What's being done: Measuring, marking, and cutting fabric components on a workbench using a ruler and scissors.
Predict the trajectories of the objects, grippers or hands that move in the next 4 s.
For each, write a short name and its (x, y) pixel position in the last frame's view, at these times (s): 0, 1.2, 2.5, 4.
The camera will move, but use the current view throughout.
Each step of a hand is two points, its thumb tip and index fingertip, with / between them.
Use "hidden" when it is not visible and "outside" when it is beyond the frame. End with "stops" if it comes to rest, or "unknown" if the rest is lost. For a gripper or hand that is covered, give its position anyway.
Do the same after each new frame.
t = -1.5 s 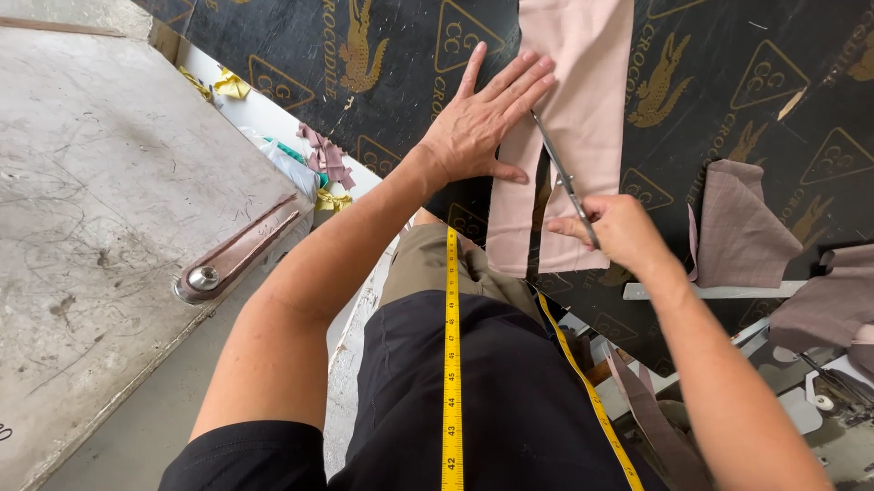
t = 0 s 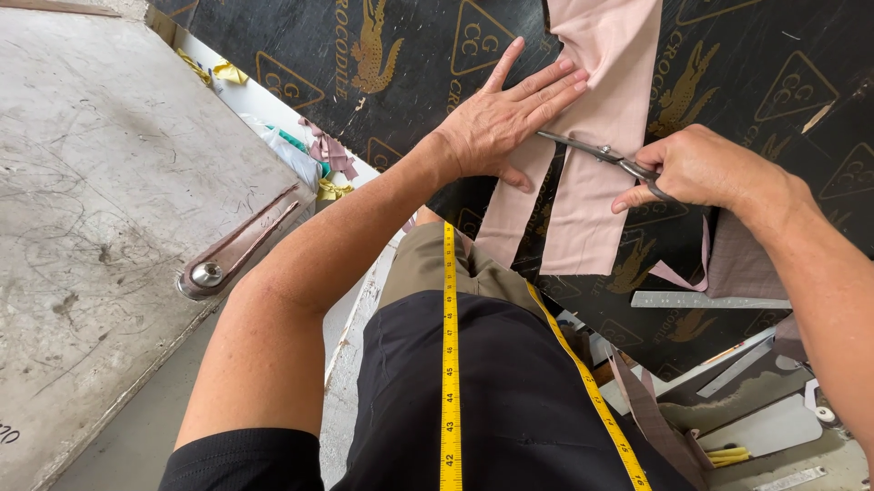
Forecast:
metal tailor's scissors: (610, 155) (630, 235) (642, 307) hidden
long pink fabric strip: (608, 102) (658, 34) (579, 105) (478, 123)
small pink fabric offcut: (508, 218) (474, 72) hidden hidden
left hand: (523, 195)/(584, 83) (433, 1)/outside (519, 188)/(571, 153) outside
right hand: (613, 213)/(676, 180) (608, 284)/(630, 308) (606, 316)/(609, 322) (580, 263)/(595, 264)

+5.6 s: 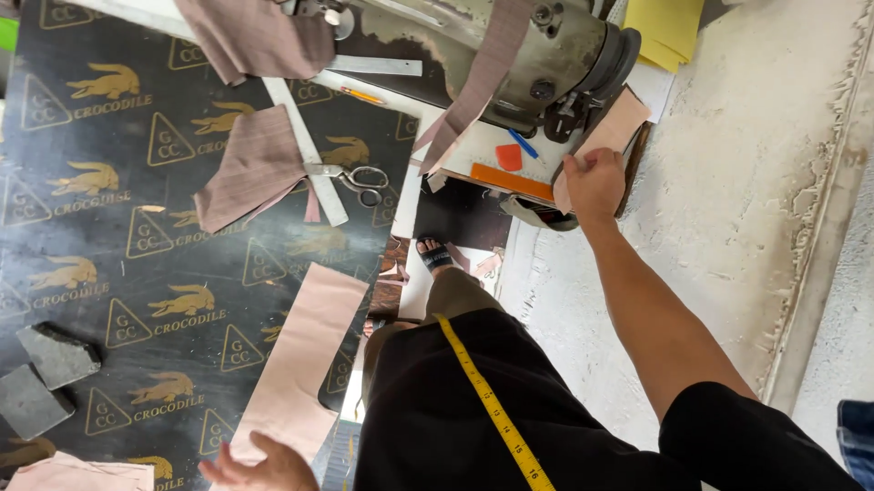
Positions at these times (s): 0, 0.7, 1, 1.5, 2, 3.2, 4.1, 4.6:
long pink fabric strip: (294, 375) (294, 375) (294, 375) (294, 375) (294, 375) (308, 400) (334, 351) outside
curved pink fabric piece: (605, 140) (620, 125) (619, 116) (634, 105) (501, 214) hidden hidden hidden
left hand: (254, 434)/(225, 447) (305, 366)/(293, 353) (514, 212)/(520, 198) (575, 182)/(572, 180) (508, 256)/(514, 233) outside (227, 474)/(230, 485) outside
right hand: (566, 158)/(586, 162) (591, 161)/(588, 158) (584, 157)/(589, 160) (590, 147)/(594, 149) (527, 182)/(510, 185) (251, 391)/(230, 362) (306, 351)/(325, 339) outside

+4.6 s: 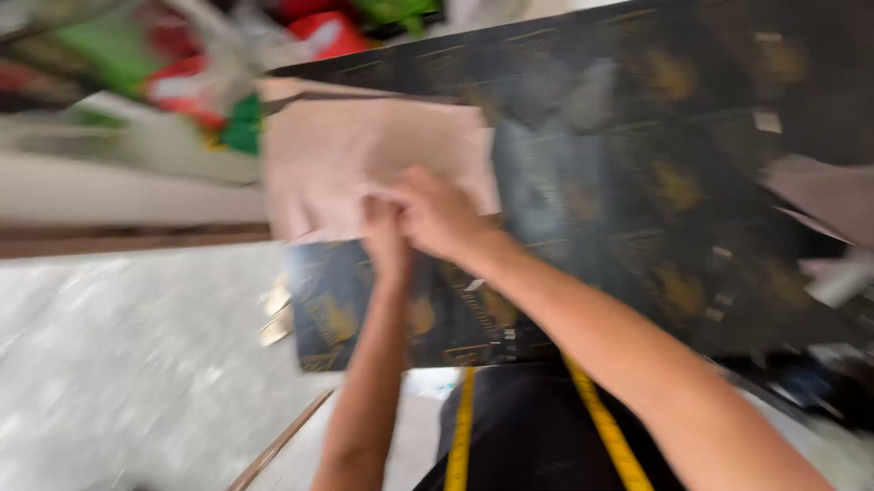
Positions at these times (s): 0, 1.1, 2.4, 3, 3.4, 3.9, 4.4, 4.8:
large pink fabric sheet: hidden outside outside (659, 83) (507, 235) (529, 242) (549, 221) (549, 221)
small folded brown fabric piece: (826, 195) (826, 195) (826, 195) (826, 195) (826, 195) (826, 195) outside hidden
left hand: (397, 210)/(397, 208) outside unknown
right hand: (402, 217)/(387, 200) outside outside outside (685, 331)/(684, 328) (846, 297)/outside outside outside

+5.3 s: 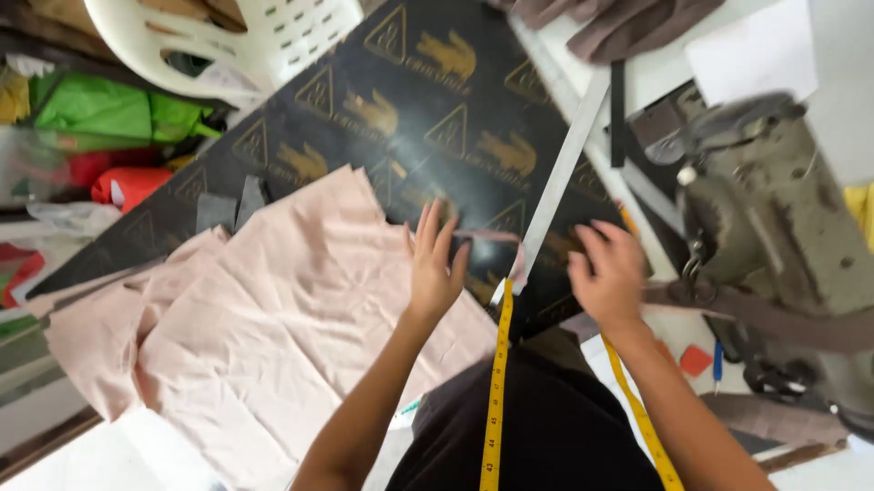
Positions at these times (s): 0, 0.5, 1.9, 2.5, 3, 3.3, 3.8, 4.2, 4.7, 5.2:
large pink fabric sheet: (300, 327) (300, 327) (279, 260) (351, 256) (348, 261) (350, 265) (348, 275) (331, 270) (339, 269) (365, 256)
thin mauve fabric scrap: (505, 240) hidden (672, 283) stops
left hand: (469, 252)/(463, 227) (304, 466)/(291, 472) outside (261, 459)/(265, 483) (274, 446)/(278, 450) (272, 449)/(277, 455) (279, 451)/(281, 459) (257, 451)/(265, 471) (245, 434)/(257, 441) (325, 359)/(291, 345)
right hand: (583, 260)/(585, 239) (516, 320)/(528, 296) (589, 274)/(614, 231) (543, 323)/(560, 313) (577, 297)/(583, 294) (587, 298)/(588, 293) (583, 312)/(579, 315) (543, 339)/(553, 341) (536, 313)/(546, 292) (416, 313)/(415, 269)

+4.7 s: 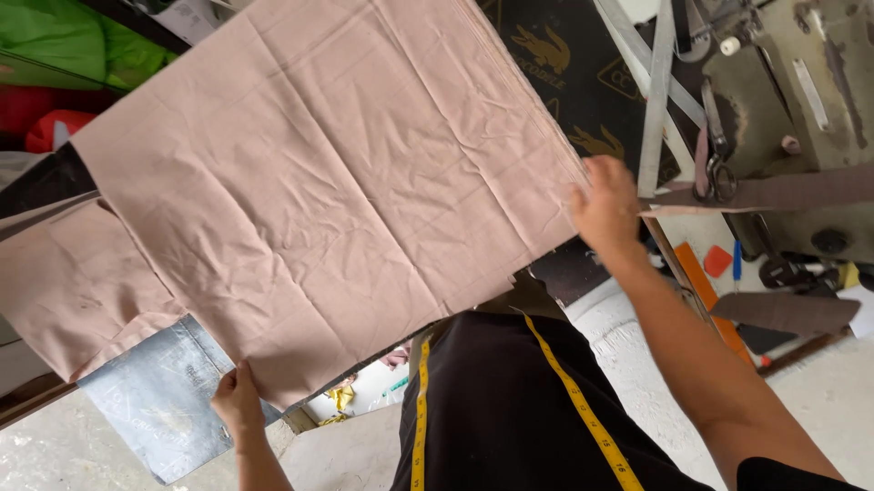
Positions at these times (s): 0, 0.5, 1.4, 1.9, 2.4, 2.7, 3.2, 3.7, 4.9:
large pink fabric sheet: (341, 184) (369, 172) (378, 166) (412, 132) (411, 138) stops
rectangular dark stone weight: hidden hidden hidden (179, 120) (203, 122) (278, 55) (438, 43) stops
angular dark stone weight: hidden hidden hidden (221, 118) hidden hidden hidden (253, 110) (386, 57)
left hand: (242, 364)/(255, 373) (336, 269)/(299, 252) (124, 177)/(89, 195) (305, 153)/(295, 129) (230, 147)/(191, 115) (322, 87)/(273, 54) (297, 108)/(273, 94) (291, 129)/(234, 96) (369, 112)/(336, 90)
right hand: (568, 188)/(579, 165) (441, 204)/(440, 155) (428, 151)/(426, 109) (424, 150)/(422, 107) (430, 149)/(423, 105) (430, 148)/(424, 105) (432, 147)/(427, 105) (430, 145)/(424, 102) (446, 139)/(436, 105)

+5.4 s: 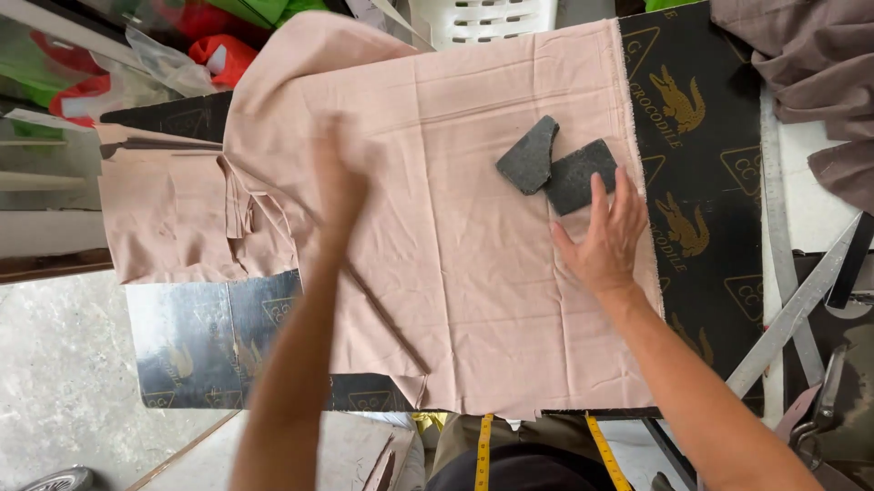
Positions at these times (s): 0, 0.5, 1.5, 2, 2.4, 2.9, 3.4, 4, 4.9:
stack of cut pink fabric pieces: (195, 211) (195, 211) (195, 211) (180, 218) (168, 207) (182, 207) stops
large pink fabric sheet: (451, 225) (479, 217) (477, 227) (452, 226) (452, 226) (419, 243) (429, 236) (468, 232) (463, 213)
rectangular dark stone weight: (580, 176) (624, 140) (588, 162) (588, 162) (588, 162) (588, 162) (588, 162) (588, 162) (590, 170)
angular dark stone weight: (529, 157) (560, 113) (365, 180) (365, 180) (365, 180) (365, 180) (365, 180) (370, 171) (372, 159)
left hand: (370, 152)/(330, 117) (582, 138)/(556, 106) (315, 341)/(277, 335) (247, 224)/(217, 204) (211, 190)/(171, 181) (300, 301)/(282, 272) (351, 284)/(330, 252) (380, 176)/(364, 153) (499, 192)/(506, 176)
right hand: (554, 224)/(592, 175) (595, 175)/(636, 123) (608, 350)/(653, 320) unknown

